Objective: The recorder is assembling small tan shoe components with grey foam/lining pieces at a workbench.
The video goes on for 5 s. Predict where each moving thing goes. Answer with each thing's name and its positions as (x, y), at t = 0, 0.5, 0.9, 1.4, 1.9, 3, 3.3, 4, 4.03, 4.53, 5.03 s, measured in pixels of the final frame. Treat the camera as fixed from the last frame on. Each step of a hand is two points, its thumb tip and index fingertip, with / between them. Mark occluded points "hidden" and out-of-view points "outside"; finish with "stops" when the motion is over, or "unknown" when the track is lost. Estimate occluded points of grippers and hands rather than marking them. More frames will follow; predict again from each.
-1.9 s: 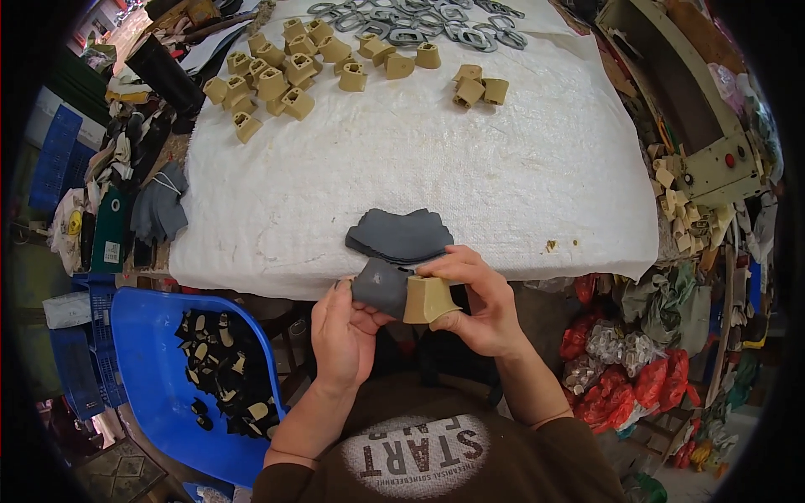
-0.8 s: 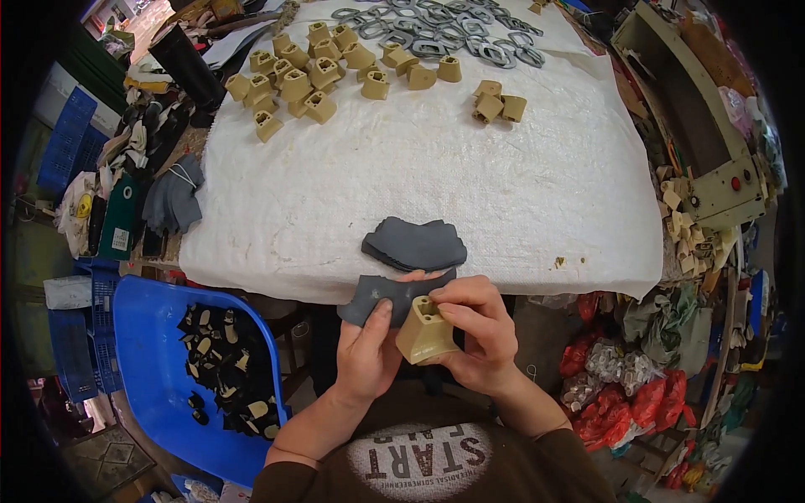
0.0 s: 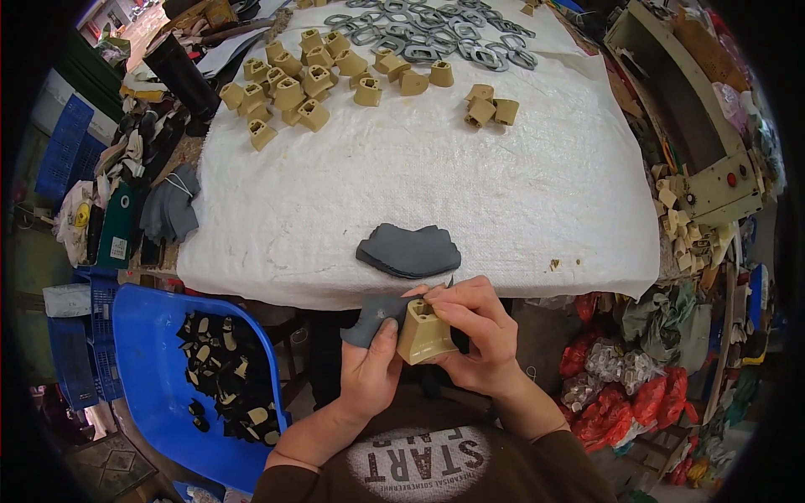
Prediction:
tan heel block: (424, 333) (422, 324) (424, 318) (433, 319) (425, 329) (417, 342) (412, 326) (404, 311) (406, 311) (433, 338) (418, 327)
grey lining piece: (381, 316) (394, 314) (412, 306) (415, 318) (409, 316) (427, 321) (432, 313) (400, 322) (401, 322) (434, 321) (429, 319)
left hand: (389, 322)/(414, 289) (385, 319)/(403, 284) (410, 325)/(414, 287) (389, 311)/(409, 283) (427, 328)/(440, 319) (412, 346)/(420, 316) (411, 336)/(413, 299) (417, 324)/(405, 294) (416, 324)/(405, 293) (434, 339)/(440, 294) (400, 299)/(439, 288)
right hand: (413, 353)/(435, 309) (422, 344)/(433, 307) (434, 336)/(434, 312) (424, 340)/(436, 303) (421, 360)/(424, 316) (424, 374)/(420, 324) (446, 331)/(451, 300) (421, 349)/(416, 314) (424, 353)/(417, 318) (444, 361)/(428, 302) (440, 334)/(432, 314)

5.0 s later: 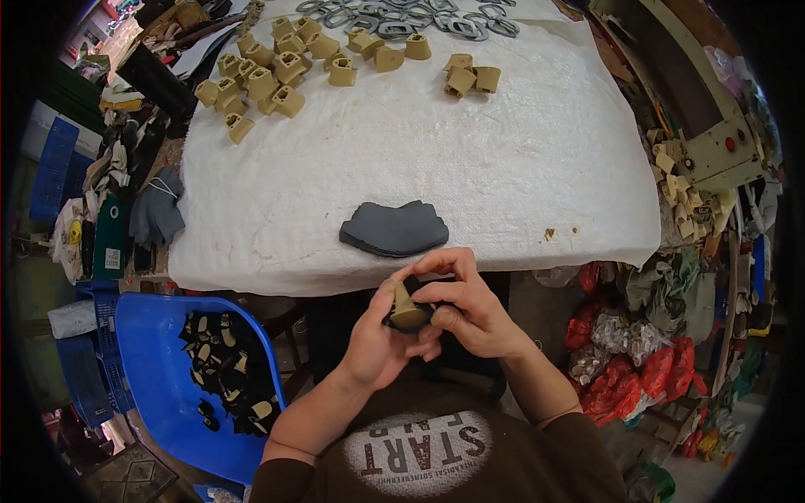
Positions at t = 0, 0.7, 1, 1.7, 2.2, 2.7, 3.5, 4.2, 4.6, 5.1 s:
tan heel block: (405, 308) (429, 311) (415, 311) (431, 336) (414, 317) (412, 296) (428, 325) (407, 304) (355, 307) hidden
grey lining piece: (416, 299) (408, 307) (399, 304) (417, 331) (404, 303) (426, 287) (418, 308) (407, 283) (356, 289) hidden
left hand: (384, 280)/(425, 266) (417, 324)/(429, 276) (409, 312)/(421, 277) (436, 343)/(436, 293) (407, 303)/(417, 285) (419, 307)/(395, 252) (417, 326)/(430, 283) (391, 289)/(404, 269) (338, 300)/(347, 276) (225, 371)/(195, 364)
right hand: (428, 314)/(418, 293) (425, 342)/(408, 287) (417, 329)/(397, 291) (418, 305)/(415, 320) (423, 310)/(397, 283) (416, 303)/(420, 254) (433, 288)/(418, 283) (424, 296)/(397, 271) (386, 305)/(375, 271) (452, 145)/(476, 100)

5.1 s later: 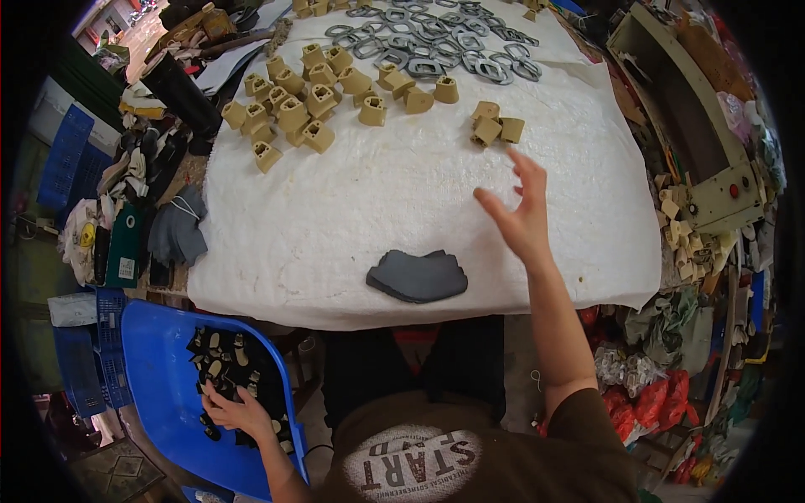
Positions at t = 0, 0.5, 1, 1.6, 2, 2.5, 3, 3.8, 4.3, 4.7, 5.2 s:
bunch of tan heel blocks: (497, 131) (489, 133) (483, 129) (445, 199) (437, 187) stops
bunch of tan heel blocks: (406, 89) (406, 89) (407, 104) (403, 220) (404, 234) stops
tan heel block: (485, 111) (485, 111) (485, 111) (485, 111) (485, 111) hidden hidden (455, 118) (445, 176) (439, 159) (439, 159)
bunch of tan heel blocks: hidden hidden hidden (362, 87) (362, 87) (359, 95) (356, 103) (403, 174) (418, 190) (404, 200) (404, 200)
left hand: (237, 387)/(208, 379) (406, 127)/(389, 83) (413, 126)/(412, 95) (424, 250)/(424, 192) (422, 267)/(410, 186) (363, 114)/(374, 75) (370, 110)/(372, 99) (401, 184)/(406, 150) (418, 197)/(413, 139) (385, 169)/(387, 139) (342, 163)/(308, 114)
right hand: (478, 198)/(504, 154) (472, 142)/(493, 114) (465, 149)/(469, 121) (455, 244)/(452, 209) (453, 247)/(441, 196) (405, 106)/(398, 66) (403, 102)/(393, 76) (462, 128)/(460, 105) (451, 212)/(447, 162) (442, 190)/(428, 152) (343, 141)/(312, 90)

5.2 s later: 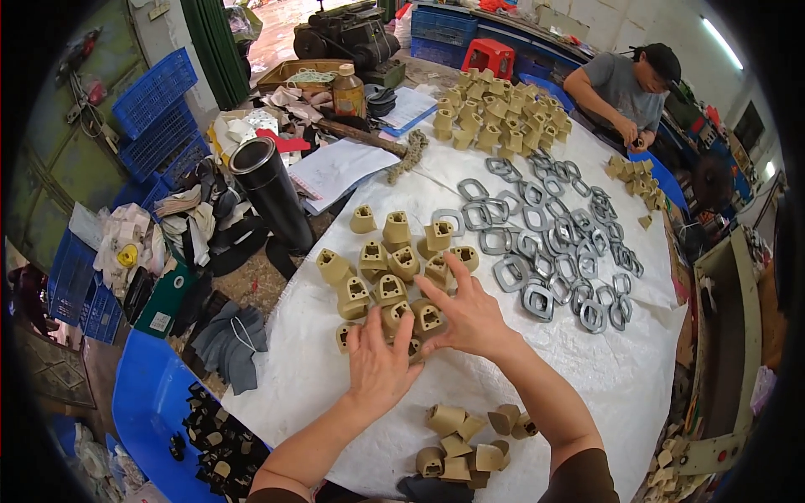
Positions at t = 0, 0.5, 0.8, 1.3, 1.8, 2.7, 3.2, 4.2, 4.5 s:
bunch of tan heel blocks: (418, 322) (423, 323) (439, 339) (488, 418) (479, 411) hidden hidden hidden hidden
bunch of tan heel blocks: (353, 297) (353, 297) (353, 297) (353, 297) (353, 297) (355, 295) (356, 319) (457, 392) hidden
bunch of tan heel blocks: hidden hidden hidden (399, 275) (399, 275) (399, 275) (399, 275) (426, 268) (446, 389)
bunch of tan heel blocks: hidden hidden (340, 268) (340, 268) (340, 268) (340, 268) (340, 268) (340, 268) (349, 253)
left hand: (418, 366)/(409, 313) (419, 358)/(425, 334) (440, 371)/(436, 354) (476, 451)/(505, 400) (476, 415)/(475, 362) (359, 320)/(366, 282) (362, 344)/(353, 324) (380, 285)/(348, 241) (384, 270)/(361, 230)
right hand: (430, 349)/(424, 279) (443, 322)/(441, 310) (463, 348)/(462, 336) (495, 469)/(494, 428) (462, 285)/(482, 236) outside/(441, 478) (424, 351)/(440, 275) (414, 286)/(438, 249) (461, 427)/(436, 406)

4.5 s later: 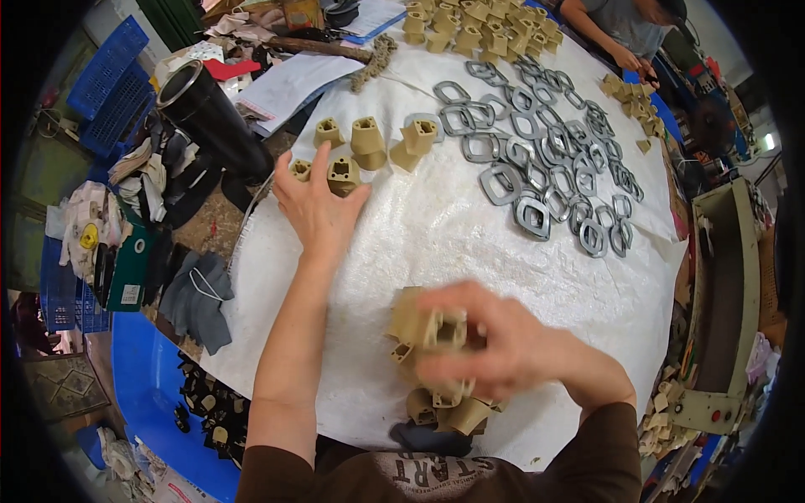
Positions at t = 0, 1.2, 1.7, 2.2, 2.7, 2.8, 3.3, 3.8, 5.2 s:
bunch of tan heel blocks: (314, 174) (451, 364) (452, 370) (456, 368) (456, 368) (456, 368) (456, 368) hidden hidden
pair of tan heel blocks: (414, 143) (414, 143) (423, 144) (421, 141) (432, 138) (453, 117) (546, 280) (525, 350) (520, 334)
bunch of tan heel blocks: (355, 140) (355, 140) (355, 140) (355, 140) (374, 133) (365, 132) (353, 190) (477, 290) (469, 317)
left hand: (357, 189)/(326, 146) (439, 402)/(475, 351) (448, 417)/(471, 375) (425, 344)/(428, 294) (395, 139)/(374, 115) (386, 134)/(364, 116) (350, 170)/(329, 137) (496, 279)/(519, 261) (503, 247)/(512, 222)
right hand: (454, 374)/(422, 356) (472, 323)/(474, 218) (415, 165)/(425, 121) (430, 151)/(436, 112) (431, 141)/(436, 112) (446, 115)/(466, 91) (545, 298)/(562, 249) (535, 372)/(534, 322) (546, 391)/(556, 367)

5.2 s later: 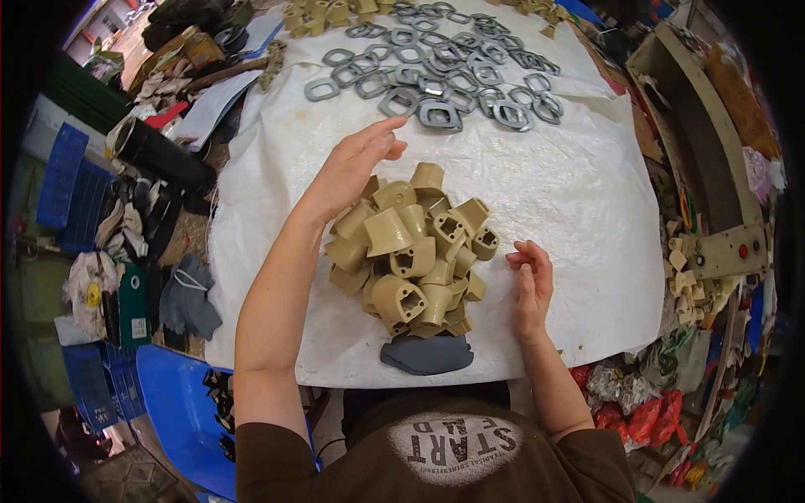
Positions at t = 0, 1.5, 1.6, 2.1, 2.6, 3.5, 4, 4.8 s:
grey lining piece: (426, 353) (426, 353) (426, 353) (416, 347) (447, 368) (456, 356) (462, 349) (429, 377)
left hand: (387, 136)/(399, 121) (382, 362)/(390, 358) (422, 392)/(433, 388) (420, 390)/(431, 378) (427, 403)/(431, 383) (422, 381)/(431, 363) (415, 372)/(427, 359) (432, 386)/(432, 368)
right hand: (523, 268)/(524, 241) (470, 337)/(474, 329) (448, 354)/(449, 344) (442, 351)/(444, 347) (487, 376)/(491, 373) (497, 364)/(495, 359) (500, 363)/(496, 355) (463, 387)/(468, 382)

